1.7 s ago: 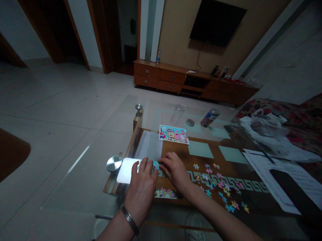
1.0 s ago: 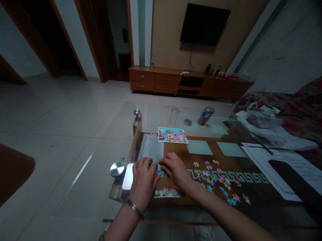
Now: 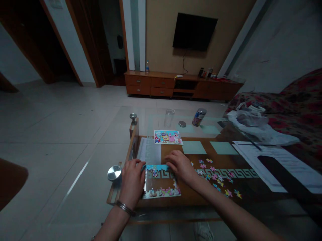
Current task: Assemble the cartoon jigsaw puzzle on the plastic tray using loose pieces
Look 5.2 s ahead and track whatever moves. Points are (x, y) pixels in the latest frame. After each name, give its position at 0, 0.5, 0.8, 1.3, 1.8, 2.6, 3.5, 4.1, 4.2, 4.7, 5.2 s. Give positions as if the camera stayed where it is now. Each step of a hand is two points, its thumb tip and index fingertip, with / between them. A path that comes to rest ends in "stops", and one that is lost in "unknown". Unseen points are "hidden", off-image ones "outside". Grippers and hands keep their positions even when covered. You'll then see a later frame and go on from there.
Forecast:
left hand: (143, 169)/(146, 164) (145, 175)/(145, 162) (141, 182)/(143, 163) (138, 180)/(143, 164) (138, 176)/(145, 167) (139, 174)/(144, 165) (139, 178)/(143, 167) (141, 177)/(145, 169) (141, 177)/(146, 169) (142, 182)/(152, 176) (144, 187)/(157, 180)
right hand: (169, 163)/(165, 161) (226, 154)/(221, 155) (226, 166)/(221, 166) (210, 188)/(208, 187) (208, 188)/(208, 187) (213, 183)/(213, 187) (252, 192)/(247, 191) (244, 197)/(242, 193) (243, 195)/(241, 192) (240, 188)/(239, 189) (240, 189)/(239, 189)

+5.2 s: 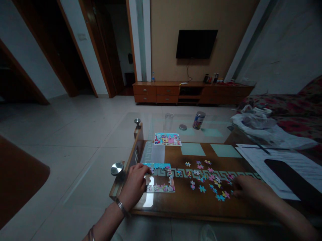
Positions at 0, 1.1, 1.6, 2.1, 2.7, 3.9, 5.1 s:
blue jigsaw piece: (179, 173) (179, 173) (179, 173) (179, 173) (179, 173) (180, 173) (165, 167)
left hand: (140, 180)/(151, 175) (141, 182)/(151, 174) (140, 182)/(151, 175) (141, 181)/(151, 174) (137, 175)/(145, 169) (136, 169)/(140, 165) (140, 175)/(148, 170)
right hand: (239, 191)/(238, 191) (239, 192)/(238, 192) (239, 191)/(238, 192) (239, 191)/(238, 191) (238, 190)/(237, 191) (188, 172)/(182, 171) (167, 167)/(164, 168)

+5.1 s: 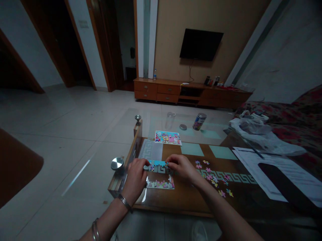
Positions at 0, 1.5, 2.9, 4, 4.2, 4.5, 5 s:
blue jigsaw piece: (167, 165) (152, 163) (154, 163) (160, 164) (155, 165) stops
left hand: (142, 171)/(150, 167) (150, 163)/(149, 163) (151, 169)/(153, 165) (145, 165)/(150, 164) (147, 169)/(153, 169) stops
right hand: (168, 165)/(166, 165) (155, 165)/(154, 165) (158, 163)/(158, 167) (163, 166)/(162, 165) (161, 168)/(160, 167) stops

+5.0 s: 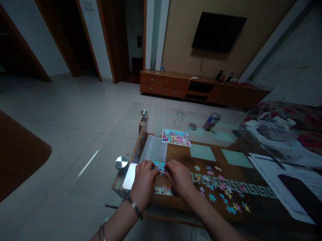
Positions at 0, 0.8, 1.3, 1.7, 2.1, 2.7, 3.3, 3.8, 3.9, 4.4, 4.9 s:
left hand: (154, 174)/(161, 175) (158, 168)/(157, 167) (155, 168)/(157, 166) (155, 174)/(163, 175) (155, 176)/(162, 175) (155, 176)/(162, 176) (155, 176)/(163, 175) (155, 173)/(163, 171) (154, 171)/(161, 168) (160, 170)/(162, 169) (159, 169)/(161, 169)
right hand: (167, 172)/(166, 171) (163, 171)/(161, 171) (168, 169)/(168, 173) (167, 169)/(167, 174) (167, 168)/(168, 172) (166, 170)/(162, 167) (165, 171)/(162, 170) (167, 167)/(164, 167) (166, 167)/(164, 167) (161, 166)/(163, 170) (165, 174)/(162, 170)

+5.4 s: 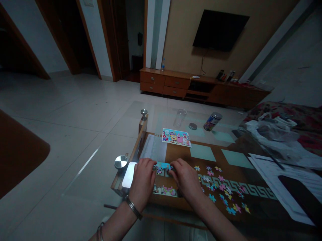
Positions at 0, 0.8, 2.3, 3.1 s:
blue jigsaw piece: (170, 168) (162, 170) (160, 171) (168, 173)
left hand: (153, 171)/(158, 166) (154, 175)/(160, 172) (154, 175)/(160, 173) (140, 161)/(143, 161)
right hand: (172, 171)/(171, 169) (167, 173)/(166, 172) (167, 174)/(162, 173) (192, 165)/(185, 166)

